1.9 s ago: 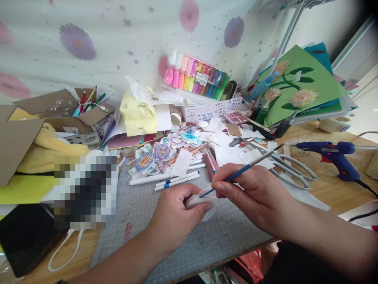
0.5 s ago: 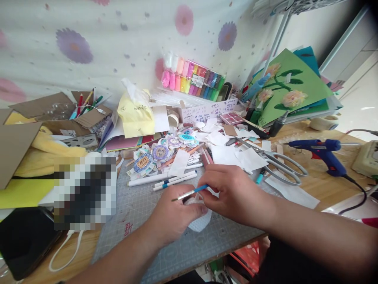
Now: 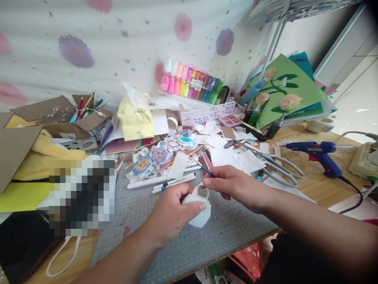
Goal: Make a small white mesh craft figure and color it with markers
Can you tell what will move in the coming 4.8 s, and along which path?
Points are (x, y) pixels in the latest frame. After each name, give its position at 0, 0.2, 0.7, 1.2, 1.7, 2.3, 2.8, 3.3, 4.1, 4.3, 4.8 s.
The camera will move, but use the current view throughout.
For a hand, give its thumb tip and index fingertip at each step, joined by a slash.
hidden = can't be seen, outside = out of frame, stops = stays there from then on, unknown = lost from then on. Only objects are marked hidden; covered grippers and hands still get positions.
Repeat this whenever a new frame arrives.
small white mesh bag with handles: (198, 208) (200, 209) (201, 200) (198, 193) (202, 199) (200, 188) (197, 189) (186, 177) (190, 194) hidden hidden
thin blue paintbrush: (209, 173) (211, 176) (216, 170) (216, 176) (220, 178) (218, 174) (223, 169) (276, 147) (312, 141) (307, 152) (286, 179)
left hand: (207, 204)/(199, 204) (209, 205)/(203, 204) (205, 196)/(203, 193) (204, 191)/(201, 190) (203, 196)/(194, 199) (203, 193)/(199, 191) (199, 190)/(198, 188) (189, 178)/(187, 177) (194, 185)/(192, 180) (226, 197)/(220, 187) (261, 202)/(262, 220)
right hand: (201, 181)/(204, 190) (204, 187)/(207, 191) (209, 182)/(212, 182) (205, 198)/(210, 190) (208, 206)/(216, 200) (205, 193)/(215, 194) (208, 178)/(216, 183) (264, 149)/(272, 161) (301, 149)/(311, 164) (292, 154)/(305, 171) (267, 176)/(260, 187)

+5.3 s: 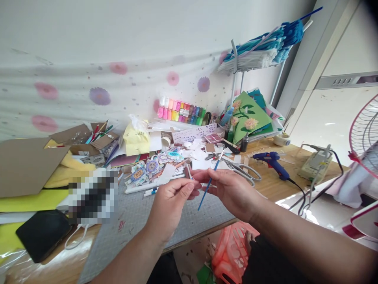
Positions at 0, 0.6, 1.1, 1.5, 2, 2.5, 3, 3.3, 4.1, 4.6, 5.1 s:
thin blue paintbrush: (210, 181) (203, 189) (196, 198) (192, 191) (188, 192) (190, 190) (188, 191) (190, 191) (191, 192) (191, 192) (190, 195)
left hand: (195, 183)/(199, 184) (205, 188)/(205, 194) (199, 199)/(200, 203) (193, 197)/(193, 198) (190, 196)/(188, 196) (192, 194)/(190, 196) (190, 203)/(186, 199) (191, 198)/(189, 197) (194, 199)/(191, 199) (195, 198)/(191, 202) (198, 200)/(191, 205)
right hand: (207, 169)/(198, 177) (203, 168)/(204, 175) (191, 173)/(198, 182) (186, 174)/(194, 183) (184, 175)/(188, 182) (186, 175)/(189, 182) (185, 177)/(188, 185) (187, 177)/(191, 184) (186, 177)/(193, 184) (184, 176)/(193, 183) (183, 177)/(193, 185)

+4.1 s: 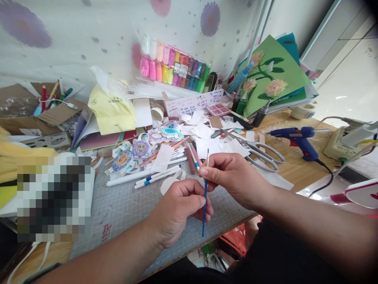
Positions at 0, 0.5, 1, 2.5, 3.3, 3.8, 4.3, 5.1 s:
thin blue paintbrush: (206, 192) (208, 195) (208, 201) (205, 194) (216, 200) (226, 176) (226, 167) (201, 192)
left hand: (210, 202)/(205, 202) (214, 202)/(206, 206) (219, 206)/(207, 211) (206, 211)/(201, 205) (216, 201)/(212, 212) (231, 245)/(218, 260) (229, 234)/(220, 239) (205, 180)/(208, 194)
right hand: (197, 171)/(209, 180) (196, 170)/(209, 179) (196, 175)/(209, 183) (194, 171)/(205, 180) (211, 162)/(208, 173) (225, 139)/(222, 149) (223, 137)/(222, 145) (192, 160)/(205, 169)

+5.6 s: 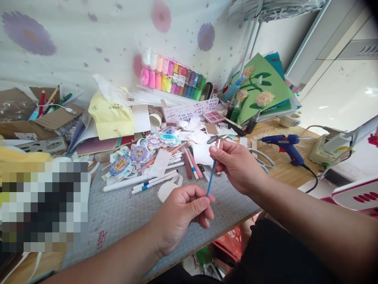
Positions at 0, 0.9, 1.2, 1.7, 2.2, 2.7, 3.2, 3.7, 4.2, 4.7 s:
small white mesh bag with handles: (168, 190) (168, 190) (168, 190) (173, 197) (170, 204) (170, 203) (170, 203) (174, 195) (176, 201) (175, 205)
thin blue paintbrush: (213, 171) hidden hidden (203, 142) stops
left hand: (213, 199)/(211, 205) outside (169, 186)/(171, 188) (174, 208)/(170, 184) (165, 208)/(160, 198) outside/(34, 231) (134, 233)/(144, 215) (166, 204)/(171, 184) (173, 202)/(173, 200) (172, 204)/(168, 201)
right hand: (208, 147)/(218, 159) (223, 151)/(217, 139) (205, 170)/(206, 173) (184, 198)/(181, 191) (182, 196)/(182, 178) (181, 193)/(181, 185) (192, 182)/(187, 179) (253, 144)/(251, 148) (250, 151)/(249, 155) (252, 185)/(259, 184)

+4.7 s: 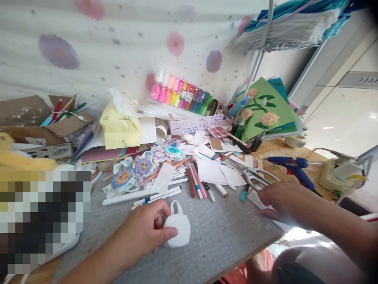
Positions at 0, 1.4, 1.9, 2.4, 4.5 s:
large silver scissors: (248, 174) (248, 174) (248, 174) (248, 174) (214, 220)
small white mesh scrap: hidden (195, 197) (191, 198) (188, 201) (171, 189)
left hand: (175, 226)/(169, 222) (195, 206)/(191, 203) (191, 198)/(186, 195) (193, 197)/(190, 198) (171, 181)/(173, 170)
right hand: (260, 209)/(268, 209) (197, 206)/(191, 182) (195, 189)/(192, 185) (190, 199)/(193, 183) (225, 272)/(201, 222)

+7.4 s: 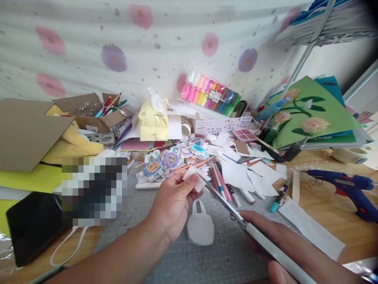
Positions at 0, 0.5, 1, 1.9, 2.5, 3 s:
small white mesh scrap: (194, 179) (198, 183) (201, 185) (201, 184) (204, 183) (205, 186)
left hand: (201, 172)/(198, 172) (207, 179)/(205, 181) (211, 183)/(207, 186) (211, 184)/(202, 188) (202, 174)/(202, 189) (203, 177)/(204, 190)
right hand: outside/(245, 214) (273, 281)/(243, 213) (265, 270)/(243, 215) (255, 267)/(230, 220) (265, 273)/(236, 216) (264, 266)/(237, 215)

